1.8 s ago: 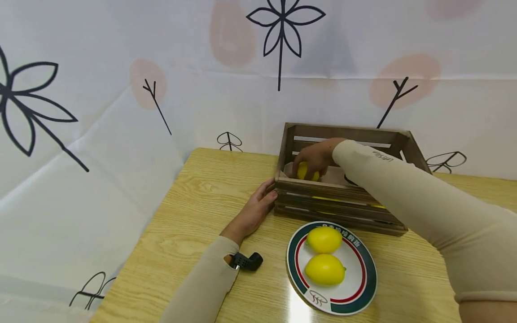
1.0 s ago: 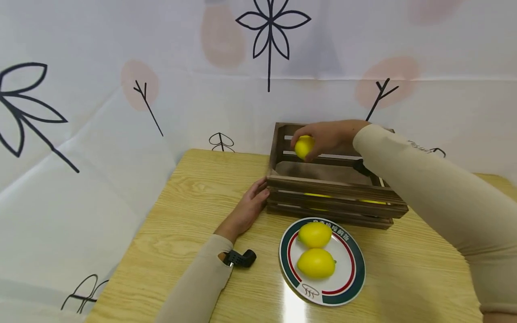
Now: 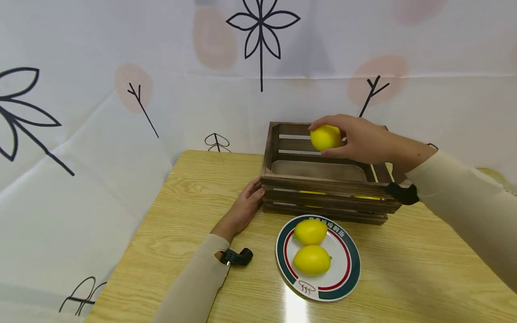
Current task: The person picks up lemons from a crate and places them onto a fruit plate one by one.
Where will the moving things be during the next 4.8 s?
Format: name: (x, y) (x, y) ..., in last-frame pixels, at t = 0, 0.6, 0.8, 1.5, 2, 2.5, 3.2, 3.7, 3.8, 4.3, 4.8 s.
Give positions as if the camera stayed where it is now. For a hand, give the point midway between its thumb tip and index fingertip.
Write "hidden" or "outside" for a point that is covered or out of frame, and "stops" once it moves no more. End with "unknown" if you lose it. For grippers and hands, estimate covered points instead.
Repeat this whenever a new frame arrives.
yellow lemon: (326, 138) (333, 157) (332, 171) (330, 215) (338, 228) (339, 236) (337, 241) (336, 240) (334, 239) stops
right hand: (323, 143) (333, 166) (334, 178) (333, 222) (340, 236) (339, 242) (337, 246) (336, 246) (336, 244) (342, 231) (358, 214)

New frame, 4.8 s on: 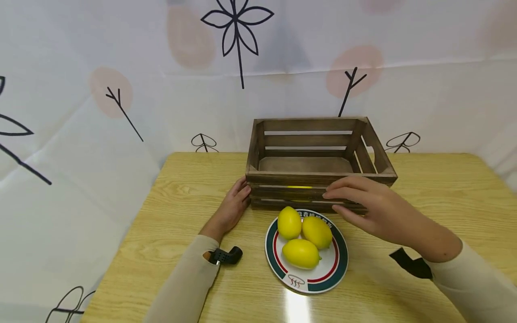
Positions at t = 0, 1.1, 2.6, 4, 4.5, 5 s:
yellow lemon: (299, 187) (299, 187) (299, 187) (299, 187) (293, 170) (291, 168)
right hand: (337, 205) (333, 146) (296, 163) (295, 182) (297, 174) (298, 171)

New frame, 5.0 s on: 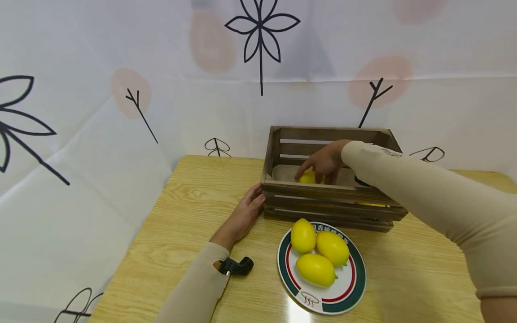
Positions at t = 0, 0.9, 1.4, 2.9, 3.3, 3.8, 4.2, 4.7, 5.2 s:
yellow lemon: (308, 178) (309, 177) (314, 172) (334, 140) (340, 168) (339, 199) (335, 211) (328, 223) (321, 233)
right hand: (315, 181) (313, 180) (316, 173) (335, 138) (342, 168) (343, 199) (340, 212) (331, 223) (324, 234)

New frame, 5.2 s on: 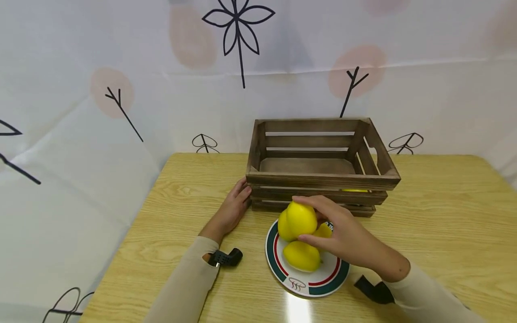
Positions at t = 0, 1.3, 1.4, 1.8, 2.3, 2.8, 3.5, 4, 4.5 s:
yellow lemon: (301, 219) (300, 227) (300, 227) (301, 229) (302, 237) (302, 240) (300, 240) (298, 242) (297, 243)
right hand: (304, 220) (301, 230) (301, 230) (302, 231) (303, 240) (303, 245) (304, 245) (304, 247) (305, 249)

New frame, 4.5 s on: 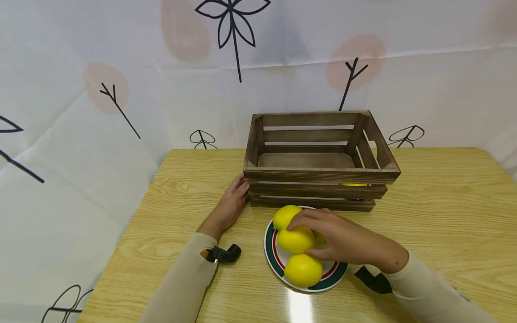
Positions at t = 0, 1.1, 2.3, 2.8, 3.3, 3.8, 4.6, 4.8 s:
right hand: (303, 246) (304, 245) (332, 198) (348, 160) (345, 145) (331, 143) (334, 161) (336, 164)

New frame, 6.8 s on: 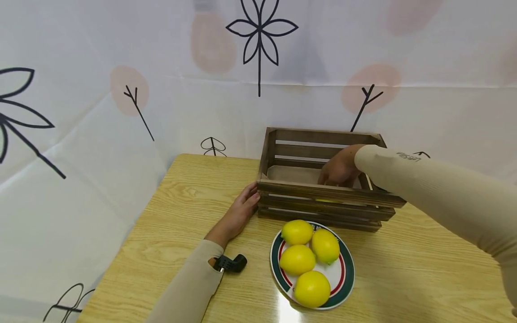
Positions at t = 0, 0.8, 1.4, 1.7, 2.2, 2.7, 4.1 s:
yellow lemon: (327, 201) (312, 199) (310, 199) (310, 198) (307, 198) (309, 179) (337, 170)
right hand: (330, 195) (320, 190) (317, 186) (317, 187) (316, 186) (316, 184) (341, 167)

